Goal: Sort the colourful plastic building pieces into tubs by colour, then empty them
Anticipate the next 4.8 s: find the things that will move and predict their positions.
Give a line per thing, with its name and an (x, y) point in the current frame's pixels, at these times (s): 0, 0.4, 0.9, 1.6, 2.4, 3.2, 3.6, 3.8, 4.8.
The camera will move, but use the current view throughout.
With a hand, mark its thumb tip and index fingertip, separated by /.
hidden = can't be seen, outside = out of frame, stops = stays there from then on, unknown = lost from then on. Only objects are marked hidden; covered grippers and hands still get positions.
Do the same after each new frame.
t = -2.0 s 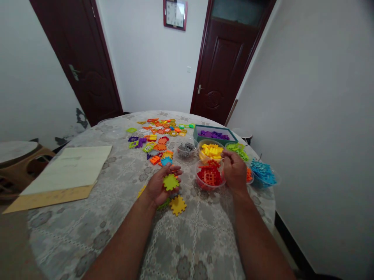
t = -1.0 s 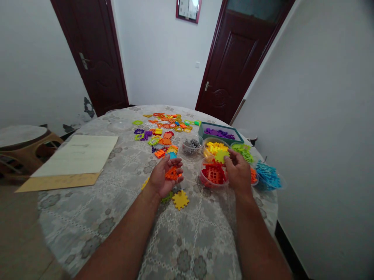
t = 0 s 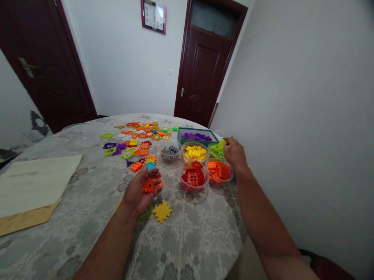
orange lattice piece: (150, 186) (150, 185) (151, 186) (171, 169) (218, 170) hidden hidden hidden hidden
yellow solid square piece: (162, 211) (162, 211) (162, 211) (162, 211) (162, 211) (162, 211) (155, 207) (158, 204) (162, 204)
lime green frame piece: (146, 213) (146, 213) (146, 213) (146, 213) (146, 213) (146, 213) (142, 209) (142, 205) (144, 184)
yellow lattice piece: (119, 205) (119, 205) (119, 205) (119, 205) (119, 205) (119, 205) (124, 199) (126, 195) (137, 181)
orange flat piece: hidden hidden hidden hidden hidden (128, 217) (131, 211) (134, 207) (143, 192)
left hand: (149, 170)/(156, 171) (148, 169)/(155, 171) (142, 168)/(157, 170) (153, 167)/(167, 170) (145, 169)/(150, 170) (142, 186)/(139, 178) (145, 213)/(140, 193) (145, 210)/(146, 191) (149, 178)/(142, 171)
right hand: (226, 146)/(223, 139) (231, 148)/(228, 144) (169, 189)/(161, 182) (177, 170)/(171, 168) (221, 171)/(218, 170) (172, 228)/(163, 210) (157, 215)/(155, 203) (159, 212)/(156, 197) (166, 212)/(159, 198)

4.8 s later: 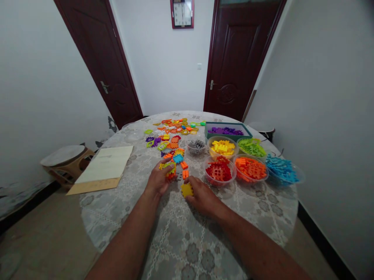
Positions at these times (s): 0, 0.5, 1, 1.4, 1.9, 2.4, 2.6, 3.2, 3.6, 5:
yellow solid square piece: (187, 190) (196, 174) (197, 172) (198, 168) (205, 158) (214, 141) hidden hidden hidden hidden
lime green frame piece: (171, 170) (169, 178) (177, 186) (174, 179) (175, 177) (177, 180) (176, 180) (177, 181) (174, 177) (180, 174)
yellow lattice piece: (164, 166) (159, 173) (167, 178) (165, 172) (166, 171) (165, 174) (163, 174) (161, 177) (161, 172) (161, 173)
orange flat piece: (171, 177) (166, 187) (173, 195) (172, 187) (173, 186) (174, 188) (175, 188) (174, 190) (172, 185) (175, 183)
small grey piece: hidden hidden hidden hidden hidden hidden hidden (188, 167) (200, 155) hidden
left hand: (176, 166)/(171, 160) (174, 174)/(176, 166) (183, 184)/(186, 175) (180, 175)/(182, 166) (180, 174)/(182, 165) (183, 176)/(185, 167) (183, 177)/(185, 167) (183, 178)/(185, 168) (181, 173)/(182, 167) (182, 174)/(184, 164)
right hand: (191, 198)/(184, 185) (191, 180)/(198, 168) (194, 178)/(199, 166) (197, 174)/(201, 160) (209, 162)/(208, 152) (220, 141)/(217, 135) (222, 142)/(217, 139) (191, 170)/(186, 165) (202, 165)/(198, 159) (186, 182)/(179, 175)

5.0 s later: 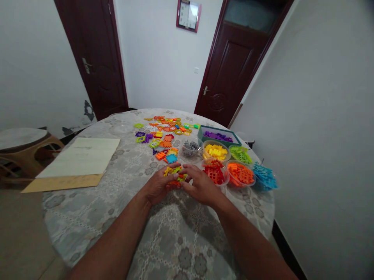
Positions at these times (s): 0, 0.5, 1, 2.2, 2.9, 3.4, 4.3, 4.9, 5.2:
lime green frame piece: (181, 175) (191, 172) (243, 146) hidden hidden hidden hidden hidden hidden
yellow lattice piece: (169, 172) (168, 172) (168, 171) (170, 171) (169, 172) (169, 170) (177, 171) (222, 143) hidden
orange flat piece: (174, 184) (178, 182) (177, 179) (178, 182) (244, 164) (240, 164) hidden hidden hidden
left hand: (181, 175)/(181, 165) (181, 178)/(178, 166) (180, 176)/(177, 165) (181, 175)/(181, 165) (171, 163)/(175, 162) (171, 160)/(173, 162) (171, 165)/(179, 170) (160, 161)/(161, 163) (156, 164)/(155, 162)
right hand: (183, 184)/(177, 176) (186, 178)/(188, 174) (247, 148)/(244, 144) (184, 185)/(180, 183) (247, 163)/(249, 159) (245, 163)/(244, 159) (182, 178)/(179, 174) (228, 146)/(224, 141) (209, 153)/(205, 149)

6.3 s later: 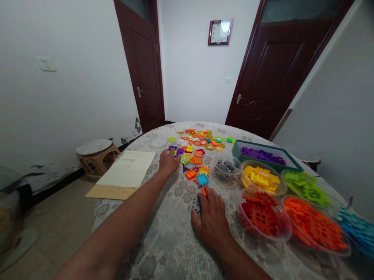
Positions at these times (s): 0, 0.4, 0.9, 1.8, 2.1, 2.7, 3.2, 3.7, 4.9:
lime green frame piece: hidden hidden hidden hidden (198, 197) (200, 194) (203, 192) (191, 201) (196, 204)
yellow ridged piece: (189, 149) (190, 149) (196, 158) (205, 166) stops
left hand: (179, 156)/(176, 150) (188, 149)/(184, 145) (193, 161)/(193, 157) (194, 178)/(196, 180) (189, 177)/(191, 179) (203, 189)/(196, 176) (204, 191)/(201, 175) (199, 188)/(194, 175) (203, 187)/(201, 177)
right hand: (197, 210)/(198, 195) (194, 210)/(197, 192) (195, 208)/(197, 193) (199, 204)/(204, 193) (201, 203)/(203, 194) (203, 201)/(203, 192) (207, 201)/(205, 190) (218, 199)/(212, 190) (216, 196)/(214, 193)

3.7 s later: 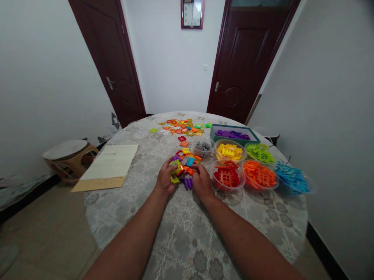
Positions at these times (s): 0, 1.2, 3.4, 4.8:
lime green frame piece: (177, 166) (179, 165) (172, 161) (179, 164)
right hand: (196, 173)/(191, 167) (194, 170)/(192, 168) (187, 169)/(184, 162) (186, 172)/(184, 166)

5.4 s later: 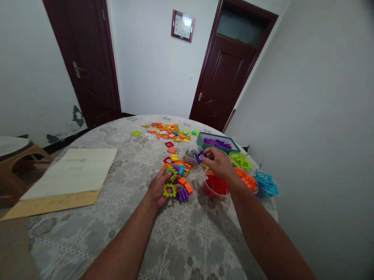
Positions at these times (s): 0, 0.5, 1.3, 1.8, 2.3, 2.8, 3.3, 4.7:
purple ridged piece: (176, 169) (183, 172) (192, 175) (217, 142) hidden hidden hidden hidden
lime green frame piece: (171, 174) (176, 176) (176, 173) (176, 174) (181, 176) (236, 153) (241, 158) hidden
left hand: (174, 173)/(172, 168) (180, 175)/(179, 170) (177, 174)/(178, 173) (178, 174)/(177, 173) (183, 177)/(182, 174) (173, 171)/(173, 172) (170, 170)/(170, 171) (164, 167)/(172, 171)
right hand: (205, 158)/(204, 154) (197, 163)/(194, 160) (196, 176)/(193, 172) (219, 142)/(218, 138) (185, 176)/(183, 174) (239, 153)/(238, 148) (247, 160)/(244, 154) unknown

